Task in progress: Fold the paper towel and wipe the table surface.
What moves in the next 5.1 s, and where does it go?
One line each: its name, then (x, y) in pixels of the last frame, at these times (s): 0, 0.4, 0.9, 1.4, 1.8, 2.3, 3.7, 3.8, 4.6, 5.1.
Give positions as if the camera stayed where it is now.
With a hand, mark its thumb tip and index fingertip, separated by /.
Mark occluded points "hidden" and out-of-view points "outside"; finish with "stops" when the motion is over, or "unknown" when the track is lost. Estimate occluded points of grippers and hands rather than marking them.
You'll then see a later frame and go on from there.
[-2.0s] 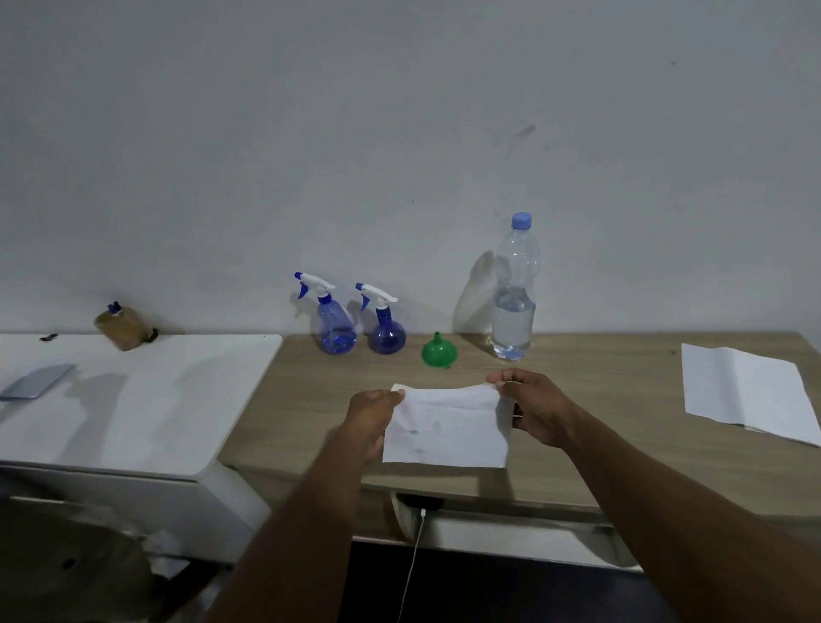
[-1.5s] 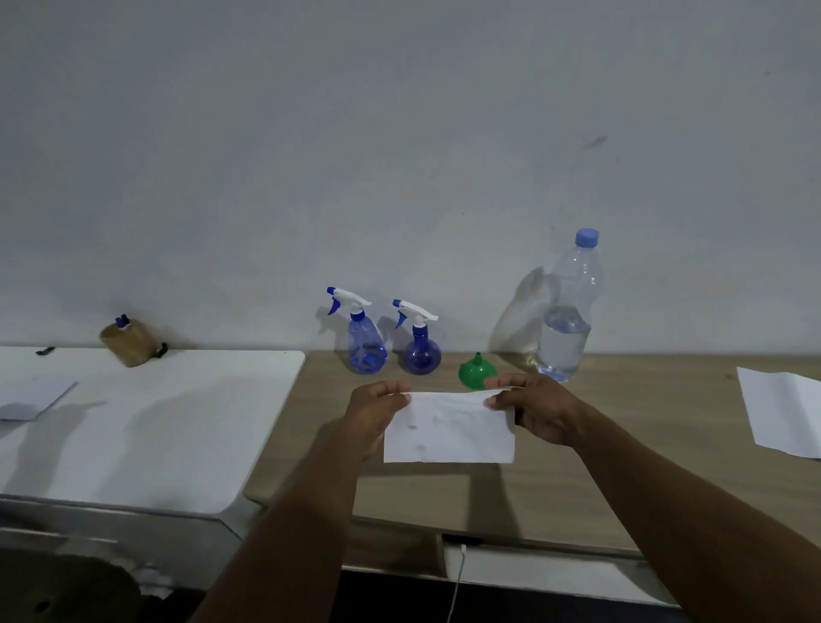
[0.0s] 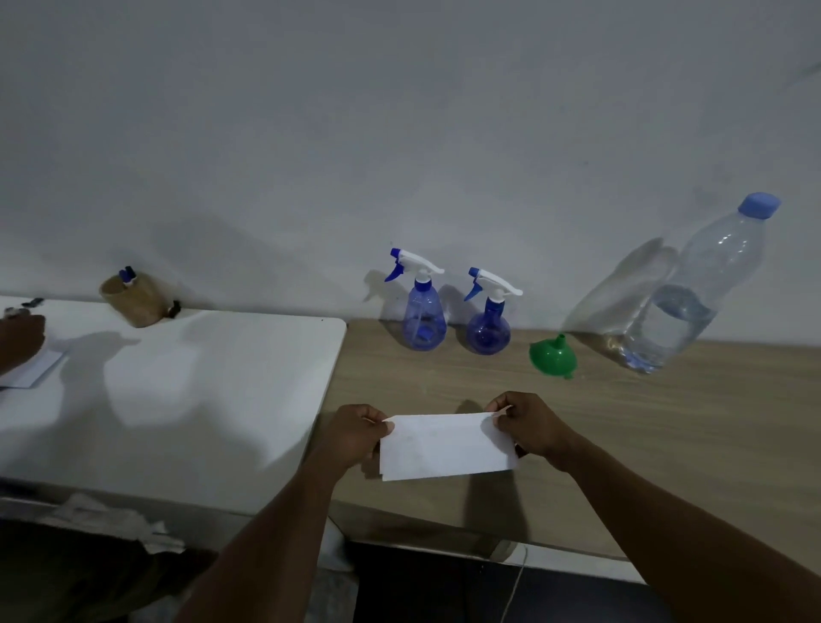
white paper towel: (448, 446) (427, 388) (414, 379) (433, 370) (443, 372) (494, 381) (663, 434) (684, 453) (613, 461) (467, 402)
left hand: (390, 423)/(386, 426) (382, 370)/(375, 373) (370, 376)/(364, 362) (368, 384)/(362, 363) (372, 387)/(366, 368) (404, 405)/(398, 382) (478, 439)/(472, 407) (483, 449)/(474, 414) (405, 501)/(400, 461) (323, 462)/(328, 446)
right hand: (507, 420)/(495, 421) (472, 371)/(466, 367) (434, 384)/(435, 358) (390, 390)/(391, 359) (410, 383)/(415, 360) (465, 391)/(471, 368) (612, 438)/(649, 417) (628, 452)/(675, 441) (553, 461)/(606, 457) (416, 412)/(464, 392)

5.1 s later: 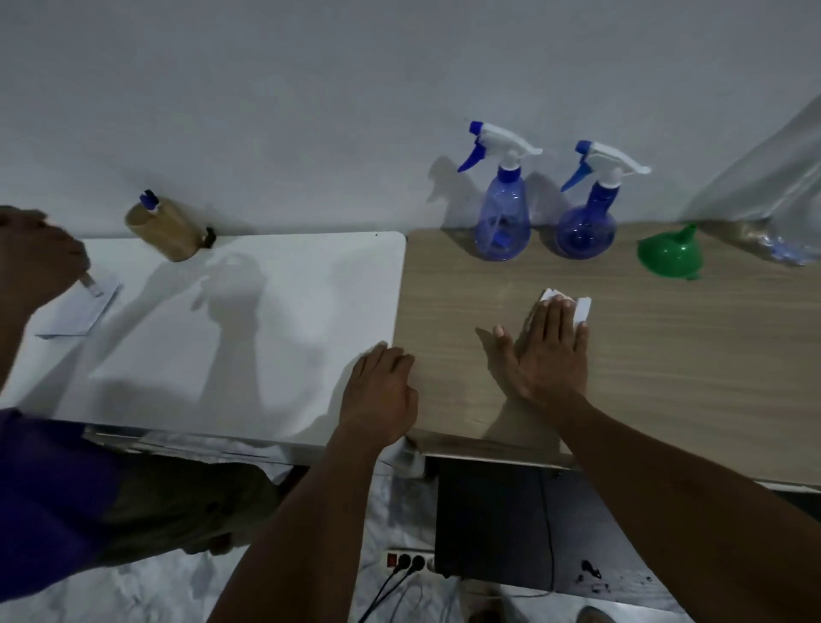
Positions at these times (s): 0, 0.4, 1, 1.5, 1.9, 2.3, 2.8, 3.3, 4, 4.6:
white paper towel: (563, 312) (482, 309) (424, 335) (424, 363) (444, 387) (514, 391) (671, 412) outside outside outside
left hand: (405, 389)/(404, 371) (391, 386)/(396, 371) (389, 408)/(397, 373) (391, 413)/(397, 366) (410, 436)/(407, 383) (462, 451)/(459, 395) (593, 457)/(549, 405) (772, 476)/(708, 410) (818, 523)/(721, 411) (551, 465)/(524, 391)
right hand: (503, 329)/(555, 301) (435, 343)/(474, 301) (414, 373)/(417, 333) (421, 413)/(420, 361) (446, 444)/(447, 379) (504, 462)/(506, 397) (653, 486)/(655, 416) outside outside (741, 413)/outside

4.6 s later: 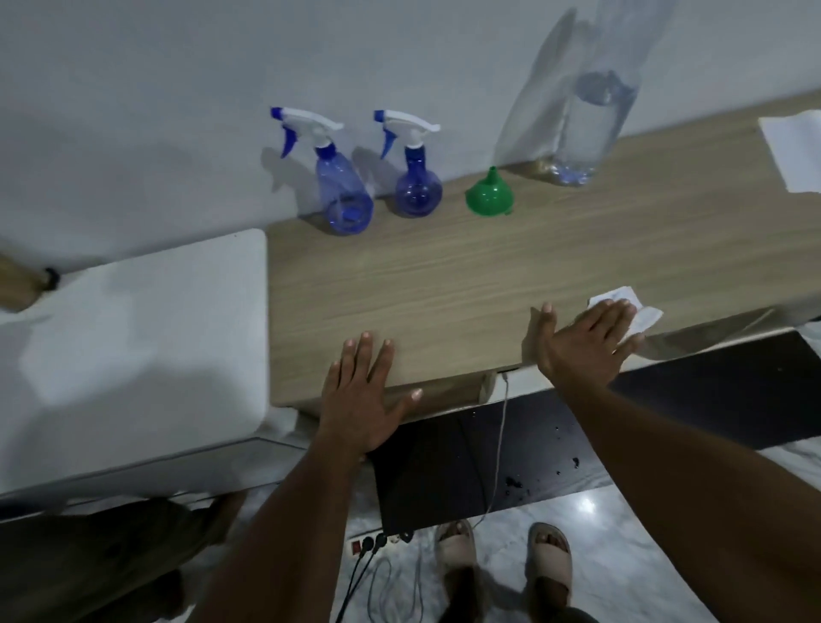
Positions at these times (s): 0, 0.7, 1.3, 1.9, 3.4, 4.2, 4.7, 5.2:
white paper towel: (625, 312) (417, 314) (352, 353) (371, 414) outside outside outside hidden
left hand: (415, 391)/(388, 338) (336, 403)/(295, 361) (307, 428)/(285, 382) (301, 430)/(295, 401) outside outside outside outside
right hand: (549, 307)/(610, 309) (386, 343)/(417, 309) (362, 390)/(359, 356) (373, 395)/(362, 397) outside outside outside outside

